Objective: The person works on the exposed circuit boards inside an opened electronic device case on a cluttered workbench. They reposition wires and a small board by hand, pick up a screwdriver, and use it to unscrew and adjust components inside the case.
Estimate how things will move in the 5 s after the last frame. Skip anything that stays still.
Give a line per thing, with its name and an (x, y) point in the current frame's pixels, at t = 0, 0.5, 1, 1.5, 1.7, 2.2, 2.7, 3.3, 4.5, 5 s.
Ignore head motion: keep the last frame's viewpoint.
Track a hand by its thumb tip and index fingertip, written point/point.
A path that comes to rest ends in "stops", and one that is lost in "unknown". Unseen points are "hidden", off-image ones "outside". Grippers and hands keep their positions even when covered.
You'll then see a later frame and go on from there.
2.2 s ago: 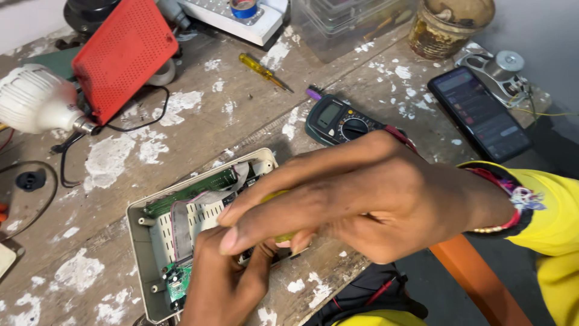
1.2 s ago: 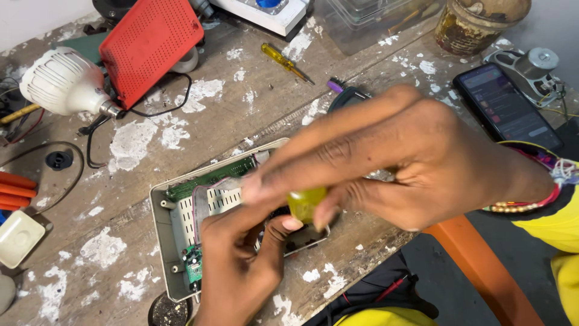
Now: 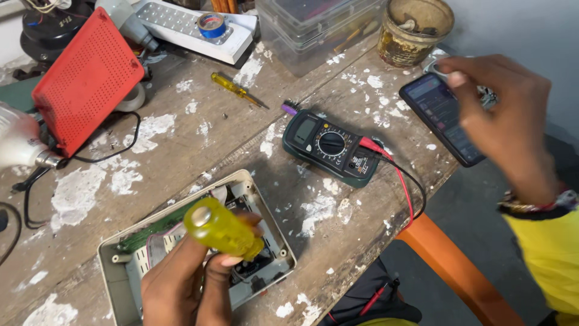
large yellow-handled screwdriver: (231, 235) (221, 249) (228, 248) (233, 240) (241, 240) (241, 240) (236, 241) (245, 229) (239, 243) (223, 229)
black smartphone: (441, 116) (441, 116) (440, 112) (400, 39) (368, 17) (354, 20) (353, 30) stops
left hand: (233, 243)/(237, 221) (229, 251)/(232, 232) (234, 253)/(238, 234) (237, 247)/(240, 226) (245, 251)/(245, 225) (244, 251)/(244, 225) (239, 251)/(241, 227) (249, 255)/(247, 229) (251, 245)/(226, 217) (250, 246)/(211, 224)
right hand: (450, 71)/(440, 61) (453, 96)/(442, 79) (432, 135)/(463, 82) (375, 67)/(446, 6) (342, 40)/outside (332, 48)/(377, 3) (369, 70)/(390, 51) (291, 226)/(227, 261) (247, 255)/(208, 244) (235, 232)/(191, 218)

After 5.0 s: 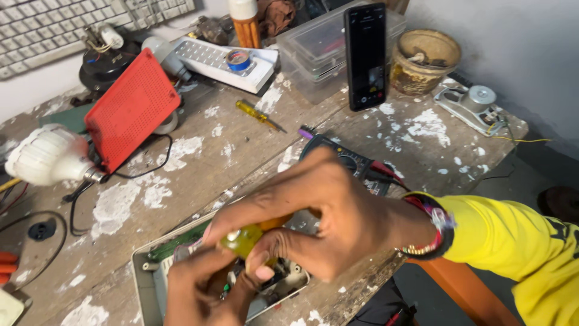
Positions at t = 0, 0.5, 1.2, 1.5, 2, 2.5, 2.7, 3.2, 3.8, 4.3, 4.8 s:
large yellow-handled screwdriver: (244, 244) (270, 238) (283, 236) (293, 208) (256, 238) (251, 245) (251, 247) (224, 272) (233, 253) (218, 275) (221, 281)
open beige device case with circuit boards: (213, 267) (213, 267) (213, 267) (223, 259) (223, 259) (223, 260) (223, 260) (226, 264) (199, 292) stops
left hand: (267, 262)/(232, 239) (275, 263)/(269, 243) (284, 267)/(271, 232) (237, 322)/(228, 301) outside/(234, 310) outside/(235, 308) outside/(235, 309) outside/(243, 310) (243, 286)/(218, 261) (238, 291)/(208, 257) (243, 293)/(203, 248)
right hand: (256, 246)/(221, 231) (274, 257)/(233, 240) (285, 242)/(254, 204) (300, 215)/(264, 168) (269, 239)/(243, 205) (267, 249)/(243, 215) (265, 248)/(240, 215) (237, 311)/(189, 240) (221, 299)/(204, 225) (210, 316)/(176, 257) outside/(171, 289)

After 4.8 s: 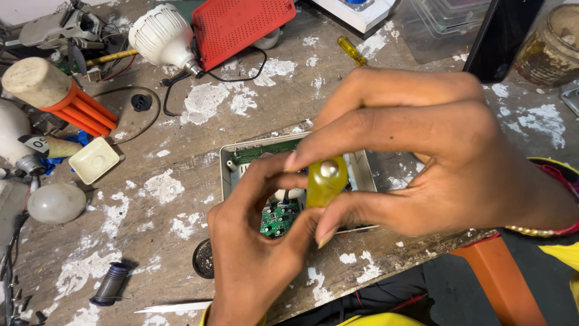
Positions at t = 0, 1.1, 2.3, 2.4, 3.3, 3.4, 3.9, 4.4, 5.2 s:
large yellow-handled screwdriver: (325, 183) (322, 187) (330, 202) (359, 227) (335, 191) (314, 192) (319, 185) (323, 177) (323, 172)
left hand: (324, 208)/(301, 154) (329, 206)/(292, 150) (309, 228)/(292, 174) (313, 246)/(297, 186) (275, 256)/(280, 241) (273, 259)/(273, 245) (280, 252)/(288, 236) stops
right hand: (328, 227)/(304, 161) (334, 193)/(302, 173) (314, 262)/(309, 230) (370, 316)/(375, 265) (279, 209)/(347, 247) (280, 237)/(344, 255) (291, 125)/(342, 177) (339, 229)/(377, 214) (309, 227)/(366, 214)

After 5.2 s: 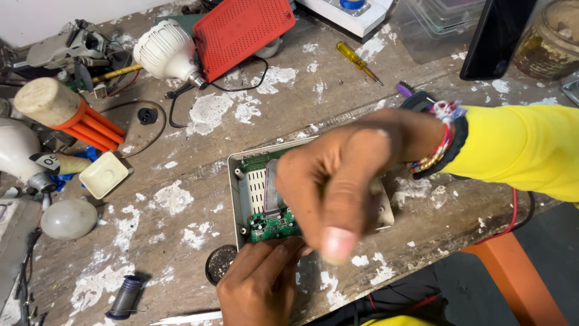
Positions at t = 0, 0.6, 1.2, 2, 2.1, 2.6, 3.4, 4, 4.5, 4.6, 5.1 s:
large yellow-handled screwdriver: (334, 177) (334, 174) outside (527, 125) stops
slim yellow tester screwdriver: (358, 62) (358, 62) (358, 62) (358, 62) (358, 62) (359, 61) (347, 45) (365, 58) (469, 190) (474, 194) outside
open beige device case with circuit boards: (303, 193) (301, 193) (287, 203) (282, 209) (284, 207) (298, 202) (300, 202) (296, 197) (310, 194) stops
small metal screw: (341, 84) (341, 84) (341, 84) (341, 84) (341, 84) (341, 84) (341, 84) (365, 153) (396, 241) (402, 245) (407, 227)
left hand: (291, 254)/(296, 239) (296, 255)/(296, 240) (280, 256)/(277, 246) (285, 266)/(281, 256) (286, 264)/(281, 254) (294, 258)/(284, 251) (295, 258)/(285, 249) (291, 235)/(283, 220) (363, 242)/(367, 226) (362, 245)/(371, 228) (392, 233)/(388, 220)
right hand: (325, 230)/(379, 215) (293, 180)/(329, 219) outside (500, 13)/outside (427, 20)/(426, 1) (353, 64)/(343, 44) (331, 73)/(335, 54) (337, 95)/(337, 85) (413, 238)/(427, 211) (417, 242)/(429, 215) outside

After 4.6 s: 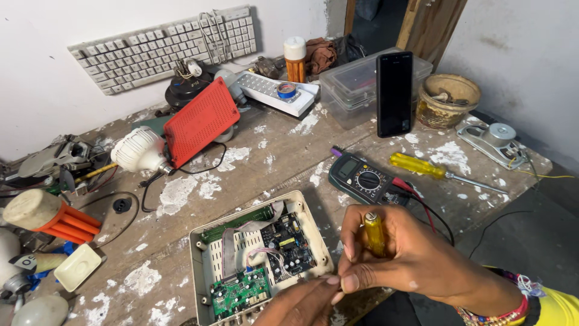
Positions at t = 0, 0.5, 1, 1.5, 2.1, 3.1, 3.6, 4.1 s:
slim yellow tester screwdriver: (375, 235) (481, 201) (457, 253) (451, 262) (367, 210) (367, 162) (261, 209) (253, 195)
small metal screw: (340, 290) (335, 272) (360, 288) (356, 290) (303, 250) hidden hidden hidden
grey ribbon cable: (231, 233) (231, 233) (231, 233) (231, 233) (231, 233) (231, 233) (239, 223) (247, 215)
left hand: (328, 299)/(331, 279) (332, 280)/(327, 269) (352, 292)/(346, 281) (348, 293)/(346, 283) (303, 257)/(296, 241) (246, 222)/(243, 213) (237, 239)/(239, 225) (251, 239)/(254, 230)
right hand: (345, 285)/(354, 258) (519, 181)/(480, 184) (461, 262)/(441, 237) (456, 270)/(434, 243) (355, 226)/(347, 209) (365, 177)/(357, 165) (275, 225)/(266, 206) (262, 205)/(262, 196)

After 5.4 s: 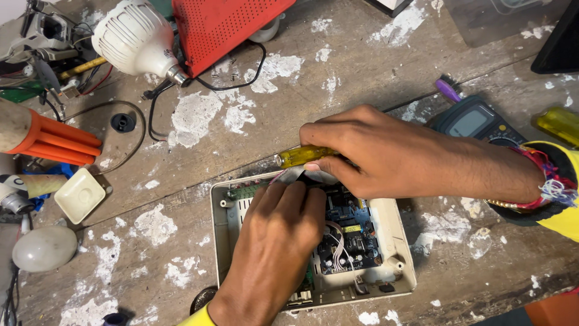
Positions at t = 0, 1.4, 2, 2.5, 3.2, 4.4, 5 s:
slim yellow tester screwdriver: (306, 156) (346, 143) (344, 148) (345, 146) (334, 146) (308, 161) (295, 151)
grey ribbon cable: (297, 174) (304, 165) (304, 165) (304, 165) (304, 165) hidden hidden
left hand: (300, 219)/(309, 194) (300, 191)/(289, 161) (299, 190)/(292, 164) (298, 190)/(291, 166) (81, 282)/(35, 281) (293, 165)/(312, 141) (304, 165)/(296, 130)
right hand: (314, 172)/(310, 156) (339, 168)/(325, 153) (338, 167)/(326, 153) (339, 166)/(326, 155) (335, 162)/(319, 155) (317, 174)/(280, 113) (316, 166)/(305, 148)

